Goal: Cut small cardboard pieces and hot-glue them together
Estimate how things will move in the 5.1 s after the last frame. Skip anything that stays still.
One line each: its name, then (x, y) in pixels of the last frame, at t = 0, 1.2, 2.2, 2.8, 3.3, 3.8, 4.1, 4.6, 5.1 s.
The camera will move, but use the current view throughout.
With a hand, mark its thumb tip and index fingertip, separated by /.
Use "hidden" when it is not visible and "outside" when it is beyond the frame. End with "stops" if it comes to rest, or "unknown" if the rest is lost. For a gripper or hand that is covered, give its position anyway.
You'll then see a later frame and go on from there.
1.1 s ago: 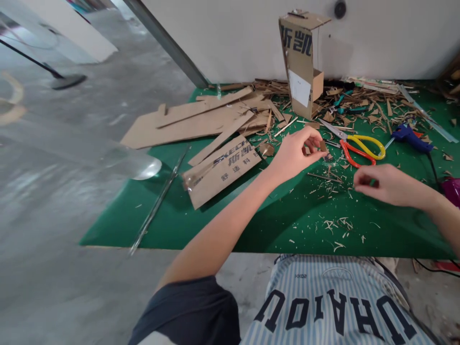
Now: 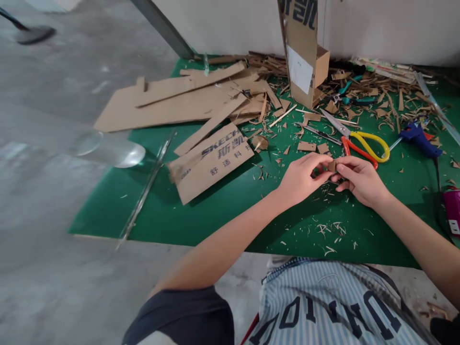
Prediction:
blue hot glue gun: (417, 137) (417, 137) (417, 137) (415, 133) (442, 120) (369, 158) stops
small square cardboard piece: (330, 167) (327, 166) (324, 153) stops
left hand: (330, 171)/(332, 164) (326, 173)/(332, 165) (318, 151)/(318, 140) (320, 157)/(323, 142) (316, 154)/(318, 138) (317, 158)/(319, 150) stops
right hand: (334, 166)/(333, 164) (329, 171)/(331, 168) (340, 166)/(337, 169) (420, 142)/(427, 132) (417, 130)/(424, 124) (349, 167)/(354, 171) (346, 168)/(347, 166) (345, 170)/(345, 168) (347, 173)/(350, 174)

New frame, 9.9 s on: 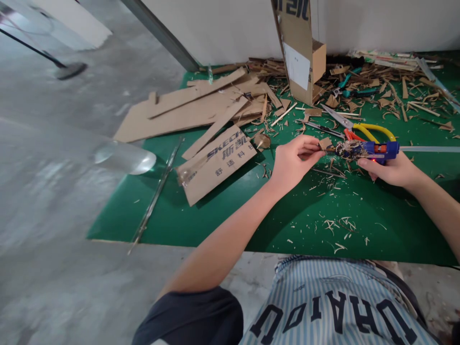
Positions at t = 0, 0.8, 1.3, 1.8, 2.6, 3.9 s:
blue hot glue gun: (373, 149) (374, 149) (375, 148) (378, 147) stops
right hand: (354, 162)/(360, 169) (353, 161)/(357, 166) (354, 160)/(360, 165) (357, 159)/(361, 163) (361, 157)/(363, 163) (360, 156)/(362, 161)

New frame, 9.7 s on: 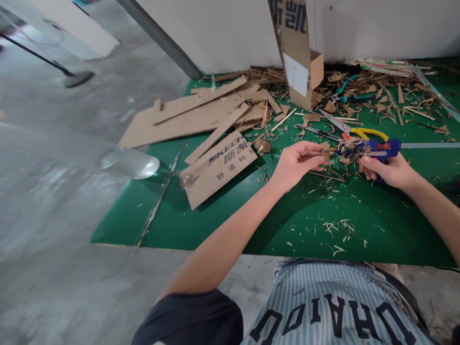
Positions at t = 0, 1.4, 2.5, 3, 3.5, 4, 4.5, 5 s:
small square cardboard piece: (326, 150) (324, 149) (324, 149) (325, 150) (327, 153) (330, 157) (332, 160) (334, 165)
small cut cardboard piece: (346, 161) (346, 161) (346, 161) (346, 161) (345, 163) (350, 162) (341, 166) (339, 168)
left hand: (325, 159)/(324, 150) (322, 157)/(321, 148) (324, 157)/(317, 150) (326, 160)/(319, 151) (327, 163)/(319, 153) (329, 167)/(323, 155) (331, 170)/(327, 158) (333, 174)/(331, 163)
right hand: (357, 158)/(363, 167) (360, 157)/(364, 167) (353, 162)/(352, 154) (349, 163)/(349, 167) (349, 166)/(345, 170) (355, 160)/(348, 158) (344, 167)/(344, 165) (341, 166)/(343, 165)

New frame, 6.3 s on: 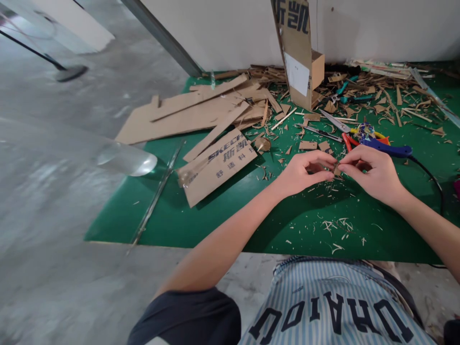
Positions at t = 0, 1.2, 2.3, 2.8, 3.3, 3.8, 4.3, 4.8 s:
left hand: (336, 177)/(337, 166) (335, 172)/(337, 162) (333, 172)/(336, 170) (335, 173)/(337, 171) (334, 174)/(335, 174) (333, 175)/(338, 156) (329, 170)/(336, 168) (327, 167)/(335, 165)
right hand: (339, 166)/(338, 169) (339, 168)/(339, 156) (340, 172)/(333, 169) (340, 173)/(338, 171) (340, 174)/(341, 173) (341, 168)/(345, 156) (332, 170)/(334, 166) (336, 170)/(335, 166)

